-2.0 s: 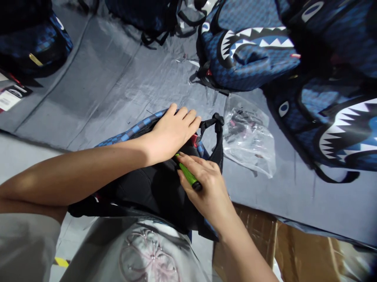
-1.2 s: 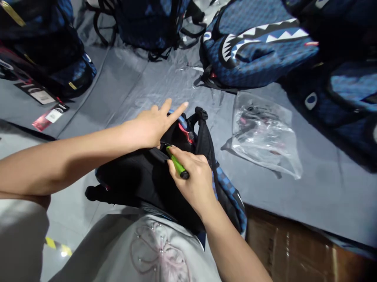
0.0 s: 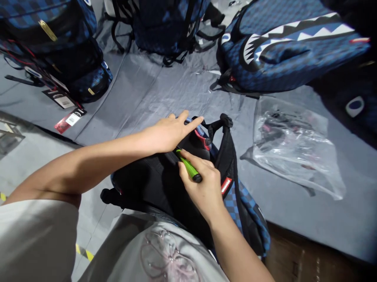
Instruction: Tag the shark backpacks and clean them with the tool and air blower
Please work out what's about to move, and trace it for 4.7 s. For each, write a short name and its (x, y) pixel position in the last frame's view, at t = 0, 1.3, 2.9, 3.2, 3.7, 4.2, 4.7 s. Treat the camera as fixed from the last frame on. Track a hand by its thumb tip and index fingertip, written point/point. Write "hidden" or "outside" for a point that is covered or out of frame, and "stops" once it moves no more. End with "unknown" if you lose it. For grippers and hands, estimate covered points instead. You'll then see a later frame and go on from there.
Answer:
blue checkered shark backpack: (181, 188) (179, 184) (180, 183) (184, 191) (199, 210) (182, 197) (180, 195)
green pen-shaped tool: (189, 166) (189, 165) hidden (368, 212) (319, 249) (232, 174) (188, 168)
black and pink tag: hidden hidden (275, 163) (324, 184) (223, 189) (203, 155) hidden
left hand: (175, 140)/(202, 119) (173, 140)/(202, 117) (169, 137)/(197, 117) (185, 137)/(207, 114) (214, 183)/(217, 183) (164, 158)/(158, 124) (159, 156)/(159, 130)
right hand: (182, 163)/(177, 153) (180, 162)/(177, 151) (285, 158)/(284, 156) (342, 193)/(338, 191) (274, 212)/(273, 195) (224, 169)/(211, 162) (194, 166)/(187, 166)

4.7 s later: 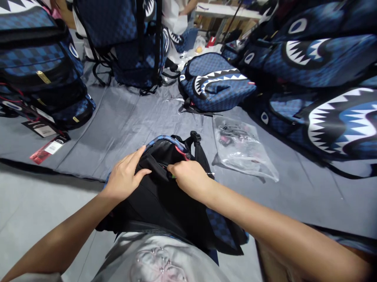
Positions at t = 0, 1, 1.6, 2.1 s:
blue checkered shark backpack: (171, 200) (182, 197) (186, 196) (192, 199)
left hand: (149, 168)/(146, 146) (139, 137)/(140, 141) (176, 137)/(176, 141) (175, 132)/(177, 133)
right hand: (178, 172)/(172, 174) (204, 168)/(196, 168) (205, 167)/(199, 171) (215, 177)/(212, 179)

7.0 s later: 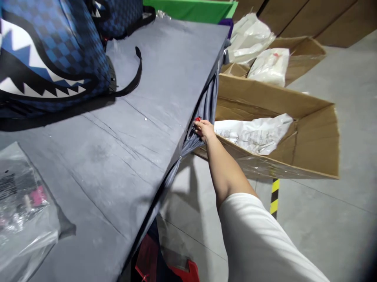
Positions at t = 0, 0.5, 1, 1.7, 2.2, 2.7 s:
red thread snips: (197, 122) (159, 192) hidden hidden hidden hidden

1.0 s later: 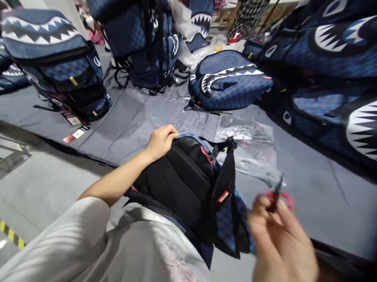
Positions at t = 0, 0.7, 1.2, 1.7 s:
blue checkered shark backpack: (186, 192) (172, 176) (177, 179) (177, 177)
red thread snips: (278, 196) (211, 146) (203, 136) (198, 134)
right hand: (264, 190)/(271, 197) (205, 146)/(207, 141) (195, 139)/(198, 134) (191, 139)/(194, 134)

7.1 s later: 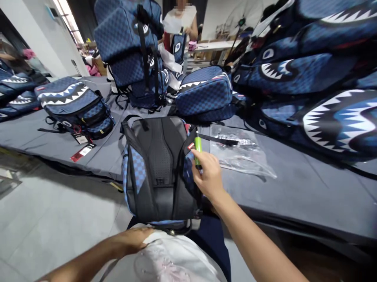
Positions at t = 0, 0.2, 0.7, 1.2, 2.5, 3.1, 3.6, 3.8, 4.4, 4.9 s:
blue checkered shark backpack: (160, 171) (161, 174) (165, 168) (170, 164) (163, 155) (163, 155) (162, 154) (162, 154) (158, 170) (184, 204)
green pen-shaped tool: (198, 149) (168, 154) (197, 173) (208, 178) (218, 166) (216, 165) (213, 162) (213, 164) (191, 196) (212, 206)
left hand: (157, 246)/(156, 245) (159, 196)/(163, 187) (181, 173)/(182, 166) (202, 156)/(190, 149) (192, 166)/(190, 165) (192, 164)/(190, 164) (192, 162)/(189, 164) (192, 162)/(189, 164) (173, 161)/(173, 157) (180, 178)/(181, 172)
right hand: (194, 164)/(190, 153) (171, 166)/(162, 158) (199, 186)/(192, 173) (205, 186)/(201, 178) (199, 162)/(200, 165) (198, 162)/(200, 164) (197, 160)/(198, 163) (196, 161)/(198, 163) (190, 181)/(187, 171) (203, 195)/(195, 186)

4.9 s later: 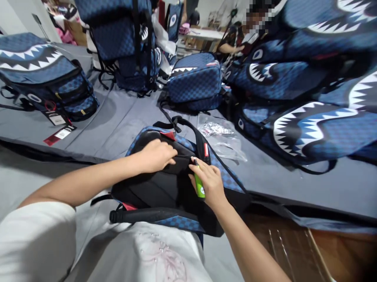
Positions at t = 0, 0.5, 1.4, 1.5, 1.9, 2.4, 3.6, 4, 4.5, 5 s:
blue checkered shark backpack: (174, 182) (163, 168) (154, 163) (164, 169) (168, 169) (164, 165) (172, 162) stops
green pen-shaped tool: (199, 182) (176, 162) (182, 167) (183, 168) (189, 162) (186, 158) (183, 157) (181, 157) (176, 156) (176, 157)
left hand: (171, 159)/(172, 154) (168, 142)/(175, 126) (164, 150)/(180, 132) (168, 151)/(182, 129) (170, 151)/(182, 130) (175, 148)/(195, 134) (173, 151)/(187, 131) (167, 151)/(185, 131) (169, 151)/(183, 131) (170, 151)/(184, 129)
right hand: (191, 173)/(185, 165) (167, 157)/(167, 152) unknown

